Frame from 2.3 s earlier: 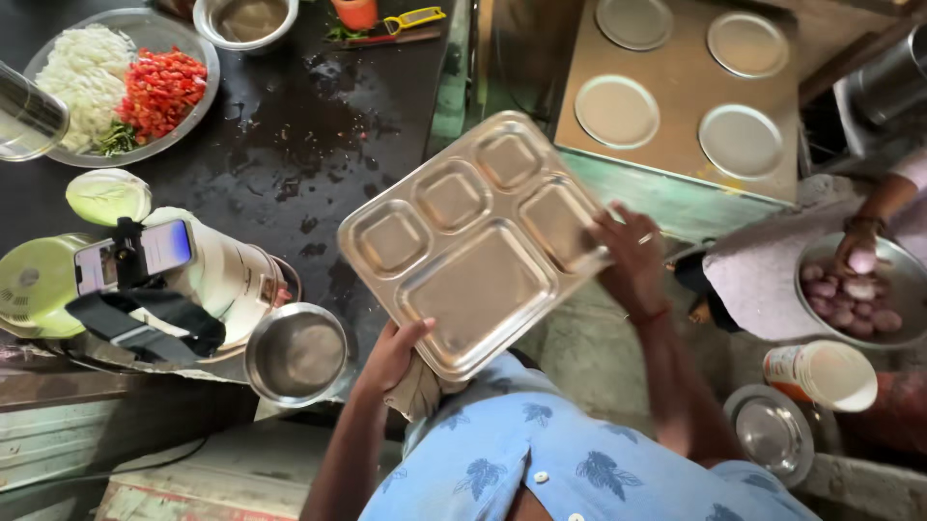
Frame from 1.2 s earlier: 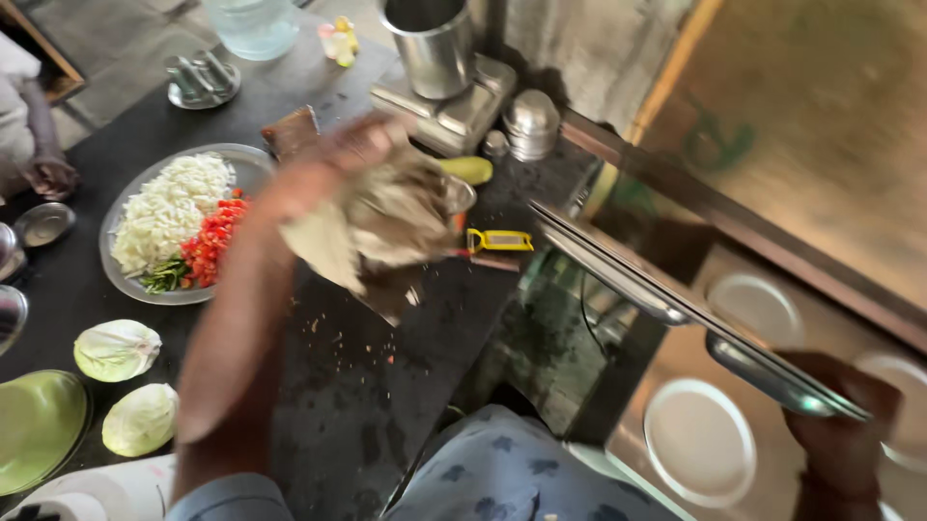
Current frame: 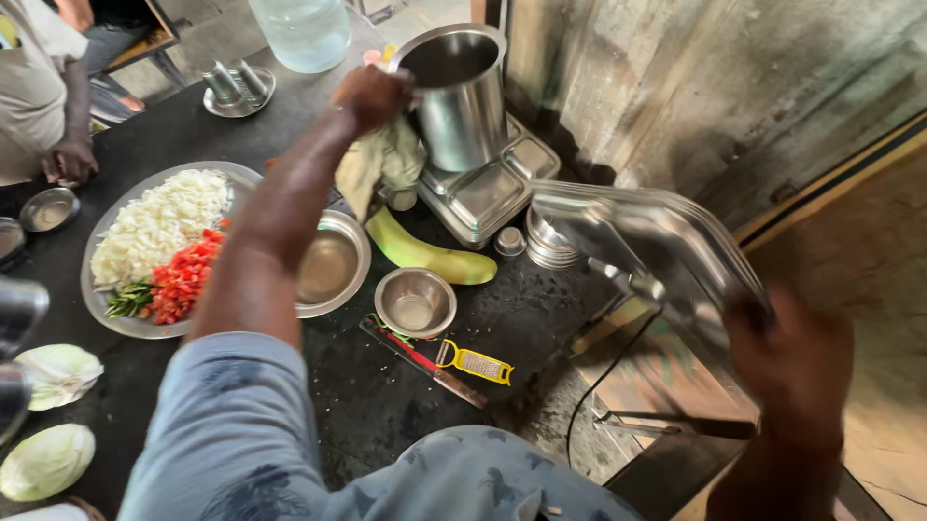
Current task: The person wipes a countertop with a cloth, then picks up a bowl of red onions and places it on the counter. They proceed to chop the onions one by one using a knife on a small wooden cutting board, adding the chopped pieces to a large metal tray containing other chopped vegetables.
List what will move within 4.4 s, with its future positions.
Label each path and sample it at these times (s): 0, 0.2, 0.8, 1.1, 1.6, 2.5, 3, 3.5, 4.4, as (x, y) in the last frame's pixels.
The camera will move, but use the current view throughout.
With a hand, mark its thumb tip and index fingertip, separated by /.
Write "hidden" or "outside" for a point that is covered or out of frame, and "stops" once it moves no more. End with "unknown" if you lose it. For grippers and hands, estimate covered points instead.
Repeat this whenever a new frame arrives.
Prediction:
steel compartment trays: (652, 260) (608, 207) (546, 140) (477, 132) (461, 162) (466, 154) stops
beige cloth: (377, 166) (392, 153) (348, 110) (284, 86) (301, 112) (465, 212) (473, 239) (484, 272) (324, 359)
tall steel pot: (456, 95) (452, 97) (387, 19) outside (324, 0) (564, 291) (568, 289) (574, 268) (574, 268)
left hand: (416, 95)/(407, 91) (420, 70)/(412, 67) (352, 12)/outside outside (302, 24)/(263, 5) (502, 207)/(532, 182) unknown
right hand: (727, 294)/(748, 309) (676, 227)/(696, 234) (571, 96)/(569, 86) (460, 55)/(438, 65) (443, 155)/(446, 120) (576, 370)/(620, 344) (557, 350)/(589, 334) (538, 389)/(639, 321) (337, 327)/(327, 311)

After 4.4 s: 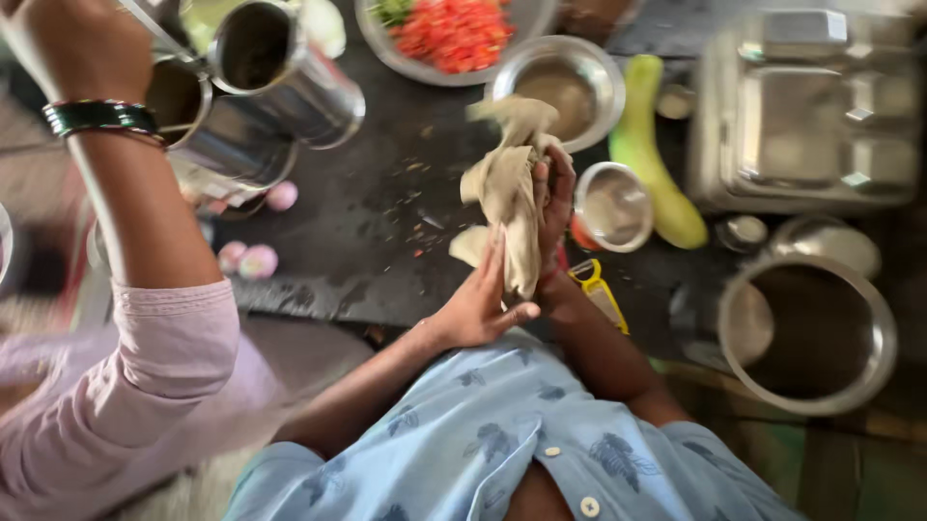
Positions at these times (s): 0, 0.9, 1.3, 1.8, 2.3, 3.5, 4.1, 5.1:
beige cloth: (511, 195) (470, 167) (410, 146) (379, 143) (404, 186) (364, 324) (495, 244) (411, 322)
left hand: (523, 308)/(496, 235) (375, 328)/(375, 310) (304, 308)/(304, 296) (267, 298)/(273, 289) (278, 328)/(282, 319) (243, 341)/(246, 334) (297, 329)/(304, 321) (239, 338)/(243, 328)
right hand: (545, 178)/(546, 157) (461, 172)/(490, 132) (388, 141)/(393, 95) (363, 125)/(366, 90) (408, 195)/(397, 163) (360, 363)/(375, 347) (476, 226)/(515, 217) (399, 334)/(400, 306)

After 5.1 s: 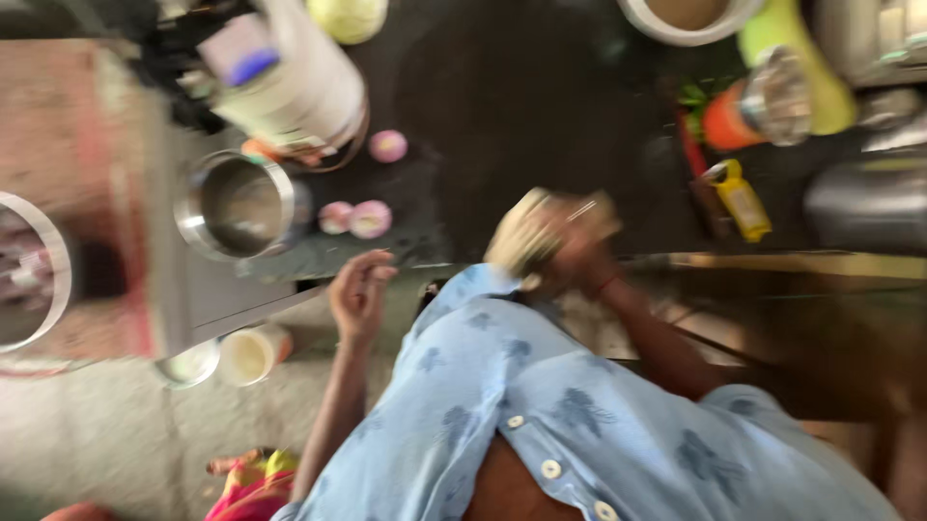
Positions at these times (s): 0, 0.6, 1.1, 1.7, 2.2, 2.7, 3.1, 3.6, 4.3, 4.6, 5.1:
beige cloth: (543, 229) (444, 207) (480, 288) (512, 159) (577, 40) (524, 162) (630, 324) (546, 217) (507, 253) (526, 335) (359, 330)
left hand: (381, 267)/(380, 256) (368, 239)/(378, 210) (349, 218)/(372, 193) (435, 177)/(444, 147) (451, 118)/(451, 74) (432, 87)/(433, 66) (460, 101)/(469, 66) (473, 182)/(486, 156) (435, 222)/(446, 201) (488, 232)/(503, 213) (448, 333)/(462, 301)
right hand: (529, 244)/(529, 214) (449, 232)/(437, 213) (472, 311)/(465, 309) (491, 175)/(494, 142) (547, 14)/outside (527, 197)/(507, 181) (617, 328)/(606, 307) (537, 216)/(561, 188) (499, 280)/(499, 256) (546, 343)/(547, 315) (446, 314)/(435, 305)

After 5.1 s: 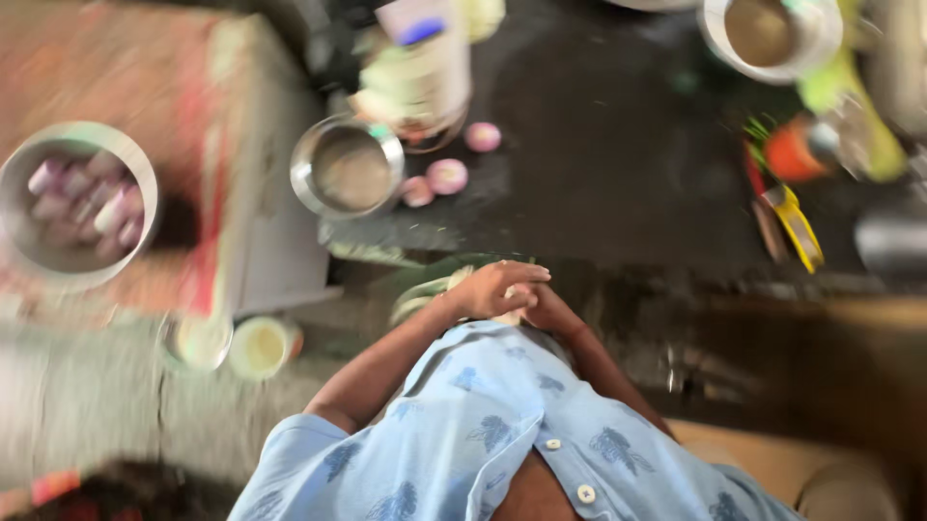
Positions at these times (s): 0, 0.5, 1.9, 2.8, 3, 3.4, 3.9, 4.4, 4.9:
beige cloth: (442, 294) (369, 293) outside stops
wide metal bowl of red onions: (78, 203) (78, 203) (60, 209) (415, 239) (527, 208) (562, 227) (525, 216) (530, 226) (561, 194)
handful of peeled red onions: hidden hidden hidden hidden (557, 234) (557, 234) (476, 233) (510, 254) (786, 36)
left hand: (528, 308)/(544, 280) (389, 346)/(349, 305) (42, 253)/(51, 241) (337, 298)/(326, 290) (437, 248)/(449, 230) (471, 236)/(489, 222) (444, 240)/(452, 218) (452, 241)/(462, 224) (493, 210)/(501, 190)
right hand: (508, 301)/(499, 291) (349, 305)/(323, 279) (374, 322)/(378, 308) (576, 219)/(536, 199) (631, 228)/(608, 207) (610, 261)/(665, 231) (482, 248)/(518, 208) (509, 288)/(510, 258) (757, 18)/(770, 14)

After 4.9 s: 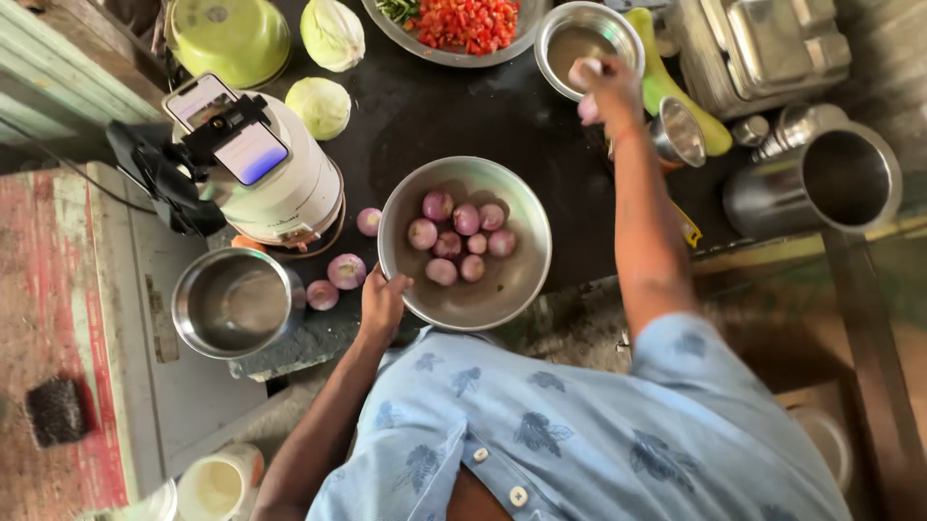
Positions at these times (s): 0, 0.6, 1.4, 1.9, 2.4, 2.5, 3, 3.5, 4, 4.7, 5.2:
wide metal bowl of red onions: (465, 243) (478, 215) (501, 241) (479, 233) (448, 237) (414, 255) outside outside outside stops
handful of peeled red onions: (587, 90) (578, 72) (599, 58) stops
handful of peeled red onions: (430, 220) (430, 220) (460, 237) (597, 65) (583, 45) hidden hidden hidden hidden (627, 46) (627, 46)
left hand: (407, 278)/(410, 257) (420, 260)/(422, 241) (435, 267)/(439, 251) (418, 271)/(422, 250) (395, 295)/(397, 276) (350, 322)/(350, 296) outside outside (241, 412)/(254, 408) (402, 346)/(399, 336) (370, 364)/(367, 358)
right hand: (569, 67)/(580, 59) (546, 96)/(551, 90) (466, 252)/(461, 238) (581, 67)/(594, 48) (571, 30)/(577, 26) (575, 48)/(577, 52) (488, 231)/(490, 233) (373, 370)/(378, 368) (443, 341)/(453, 333) outside outside

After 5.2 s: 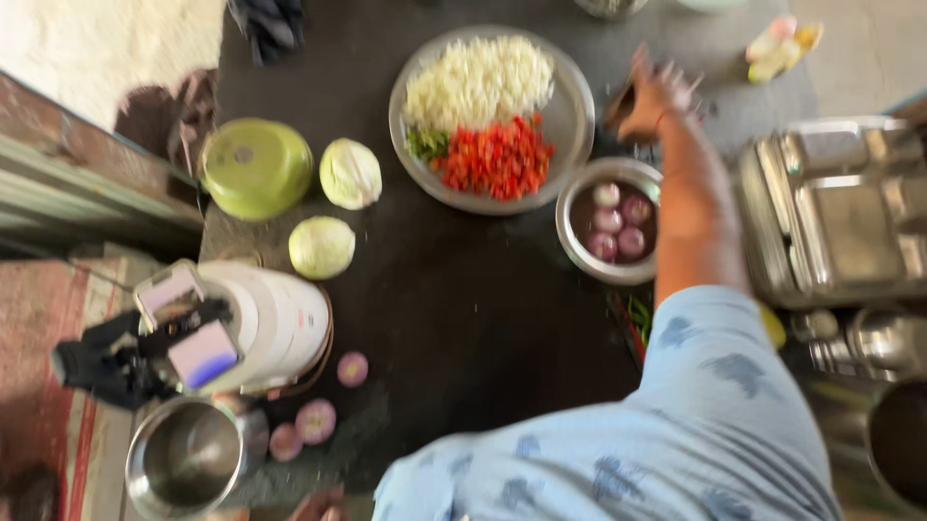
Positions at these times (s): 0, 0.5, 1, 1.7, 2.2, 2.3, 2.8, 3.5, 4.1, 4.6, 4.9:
small wooden cutting board: (637, 113) (509, 326) (517, 379) stops
round metal tray of chopped vegetables: (491, 120) (491, 120) (493, 108) (478, 117) (475, 155) stops
left hand: (343, 484)/(345, 472) (473, 267)/(484, 265) (459, 183)/(474, 192) (459, 189)/(430, 193) (424, 231)/(398, 216) (424, 234)/(399, 219) (417, 230)/(393, 213) (423, 235)/(375, 222) (422, 239)/(388, 224) (418, 244)/(391, 226) (425, 238)/(386, 222)
right hand: (619, 138)/(640, 42) (535, 363)/(497, 288) (505, 417)/(492, 350) (499, 420)/(496, 348) (474, 281)/(512, 229) (461, 253)/(505, 202) (439, 197)/(455, 157) (514, 233)/(510, 230) (489, 176)/(487, 164) (476, 176)/(477, 178) (501, 191)/(502, 190)

